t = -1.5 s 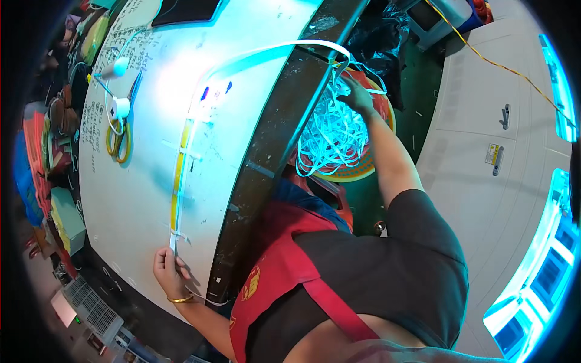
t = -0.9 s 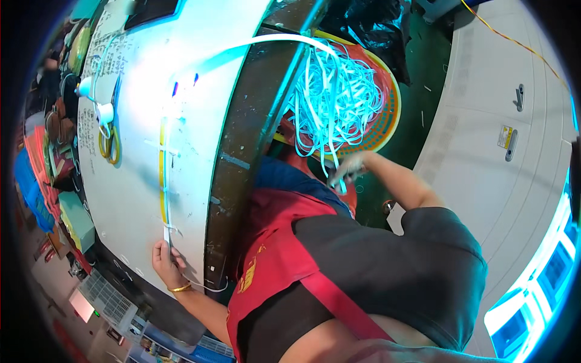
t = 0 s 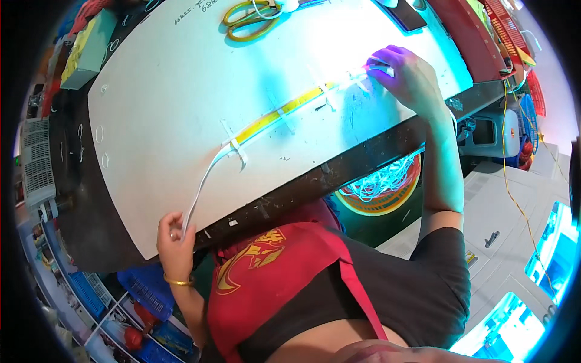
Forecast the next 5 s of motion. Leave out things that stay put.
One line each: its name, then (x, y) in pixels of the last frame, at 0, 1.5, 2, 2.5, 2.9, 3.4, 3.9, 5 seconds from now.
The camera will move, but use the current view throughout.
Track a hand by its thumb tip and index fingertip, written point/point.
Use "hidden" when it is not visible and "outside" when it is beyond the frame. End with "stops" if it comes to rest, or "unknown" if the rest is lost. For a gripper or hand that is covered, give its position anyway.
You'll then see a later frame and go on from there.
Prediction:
long white fabric strap: (313, 100) (330, 98) (330, 98) (312, 106) (304, 112) (303, 114) (257, 139) (328, 96)
thin white marking pen: (381, 67) (390, 74) (384, 73) (360, 84) (342, 96) (339, 95) (277, 123) (432, 45)
left hand: (189, 226)/(176, 212) (196, 182)/(195, 186) (196, 179)/(196, 184) (198, 174)/(199, 174) (199, 174)/(199, 173) (204, 173)/(204, 174) (208, 166)/(206, 168) (208, 183)/(203, 173)
right hand: (377, 64)/(376, 55) (369, 68)/(367, 65) (361, 69)/(361, 67) (333, 86)/(337, 80) (312, 94)/(319, 91) (305, 99)/(311, 97) (246, 136)/(251, 129) (433, 43)/(435, 42)

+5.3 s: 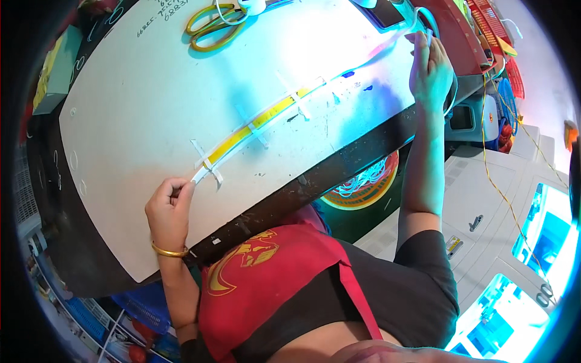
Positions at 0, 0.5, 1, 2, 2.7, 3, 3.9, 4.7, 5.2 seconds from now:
long white fabric strap: (304, 98) (307, 98) (304, 97) (305, 98) (276, 117) (276, 118) (241, 143) (280, 114) (306, 95)
thin white marking pen: (427, 38) (390, 65) (371, 69) (366, 76) (319, 95) (317, 94) (258, 123) (344, 50) (352, 62)
left hand: (188, 185)/(185, 185) (191, 171)/(190, 173) (190, 178)/(189, 179) (192, 175)/(191, 176) (197, 181)/(192, 174) (193, 181)/(189, 180) (196, 169)/(193, 171) (199, 187)/(190, 176) (171, 219)/(167, 219)
right hand: (421, 34)/(410, 38) (390, 54)/(371, 60) (356, 62)/(350, 63) (341, 72)/(342, 70) (290, 98)/(296, 98) (291, 96)/(297, 94) (233, 134)/(236, 128) (348, 50)/(340, 46) (342, 77)/(350, 68)

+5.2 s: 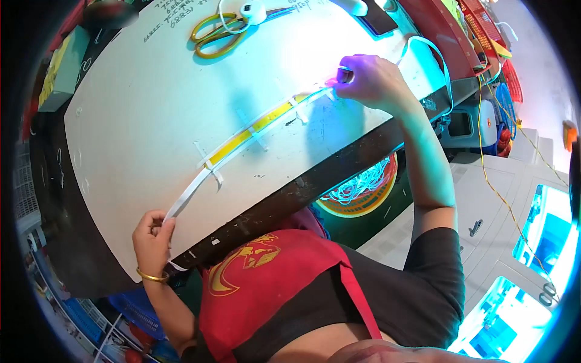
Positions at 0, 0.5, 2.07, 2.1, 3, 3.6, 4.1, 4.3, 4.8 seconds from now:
long white fabric strap: (301, 102) (297, 103) (278, 119) (276, 120) (270, 126) (263, 130) (218, 163) (214, 165) (224, 160)
thin white marking pen: (345, 69) (418, 44) (320, 101) (317, 102) (310, 104) (309, 105) (245, 141) (240, 151) (257, 148)
left hand: (171, 222)/(167, 221) (194, 186)/(192, 183) (193, 185)/(190, 184) (193, 185)/(190, 184) (195, 184)/(192, 184) (196, 181)/(194, 181) (199, 176)/(195, 176) (201, 176)/(198, 176) (209, 169)/(207, 168)
right hand: (336, 84)/(343, 75) (413, 42)/(416, 43) (298, 100)/(298, 103) (288, 105)/(291, 106) (284, 102)/(292, 101) (278, 111)/(281, 107) (218, 151)/(227, 150) (212, 156)/(224, 155) (229, 157)/(238, 154)

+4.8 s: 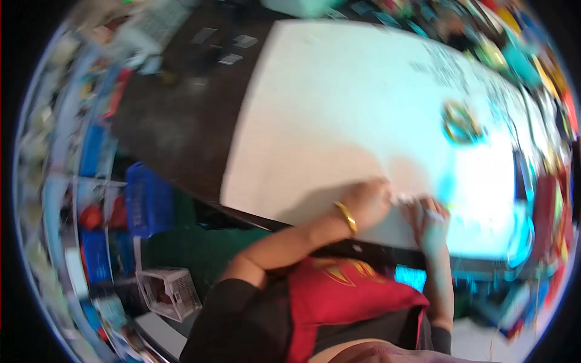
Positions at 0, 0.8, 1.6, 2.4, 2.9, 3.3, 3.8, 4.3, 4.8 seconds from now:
long white fabric strap: (401, 200) (451, 201) (463, 208) (447, 203) (450, 204) (454, 205) (440, 203) (440, 206) (431, 206)
thin white marking pen: (431, 213) (486, 193) (509, 212) (491, 214) (488, 215) (488, 220) (470, 214) (466, 216) (462, 209)
left hand: (386, 195)/(384, 193) (306, 213)/(312, 195) (356, 192)/(353, 192) (349, 192)/(345, 193) (355, 191)/(352, 189) (358, 193)/(357, 190) (364, 192)/(363, 189) (368, 192)/(367, 189) (371, 192)/(368, 190)
right hand: (408, 202)/(416, 206) (480, 200)/(484, 198) (502, 208)/(498, 208) (482, 206)/(485, 202) (478, 206)/(480, 204) (482, 208)/(478, 209) (461, 202)/(459, 203) (456, 201)/(457, 202) (450, 200)/(449, 200)

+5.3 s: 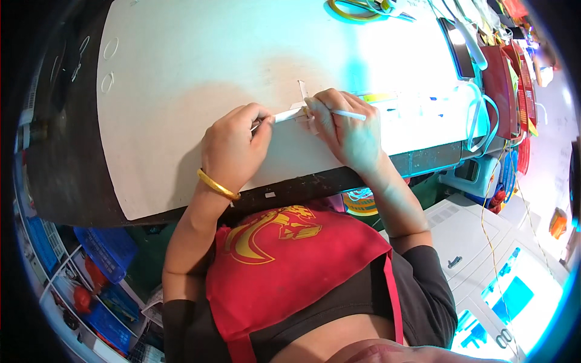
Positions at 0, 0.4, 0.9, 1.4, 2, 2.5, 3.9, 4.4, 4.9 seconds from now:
long white fabric strap: (292, 113) (292, 114) (382, 102) (398, 99) (389, 97) (392, 97) (377, 96) (379, 97) (383, 97)
thin white marking pen: (340, 113) (339, 125) (437, 91) (480, 84) (425, 81) (444, 85) (445, 98) (443, 100) (436, 103)
left hand: (266, 119)/(263, 117) (269, 117)/(266, 119) (241, 148)/(239, 120) (257, 131)/(254, 125) (219, 143)/(217, 146) (241, 129)/(238, 132) (235, 132)/(232, 136) (237, 132)/(234, 136) (241, 132)/(238, 133)
right hand: (307, 105)/(322, 107) (308, 114)/(321, 112) (432, 91)/(434, 83) (476, 85)/(482, 88) (425, 91)/(425, 75) (438, 88)/(441, 82) (432, 89)/(430, 84) (430, 92)/(428, 88) (419, 96)/(423, 87)

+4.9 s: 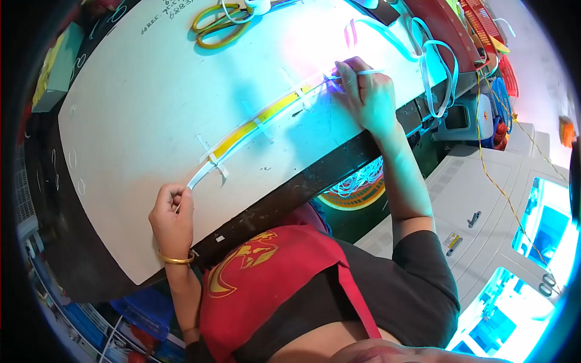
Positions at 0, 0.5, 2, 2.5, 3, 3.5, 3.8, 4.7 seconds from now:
long white fabric strap: (304, 95) (293, 103) (265, 126) (217, 158) (221, 155) (223, 158) (254, 136) (221, 160)
thin white marking pen: (358, 74) (338, 80) (302, 104) (240, 131) (248, 133) (246, 146) (285, 100) (244, 150)
left hand: (185, 191)/(183, 193) (189, 186)/(187, 180) (192, 183)/(190, 182) (192, 171)/(190, 172) (210, 162)/(206, 162) (211, 161)/(205, 164) stops
right hand: (334, 77)/(335, 64) (315, 83)/(317, 76) (275, 106)/(282, 105) (221, 146)/(220, 135) (227, 148)/(222, 134) (220, 154)/(218, 146) (262, 96)/(263, 105) (221, 159)/(223, 149)

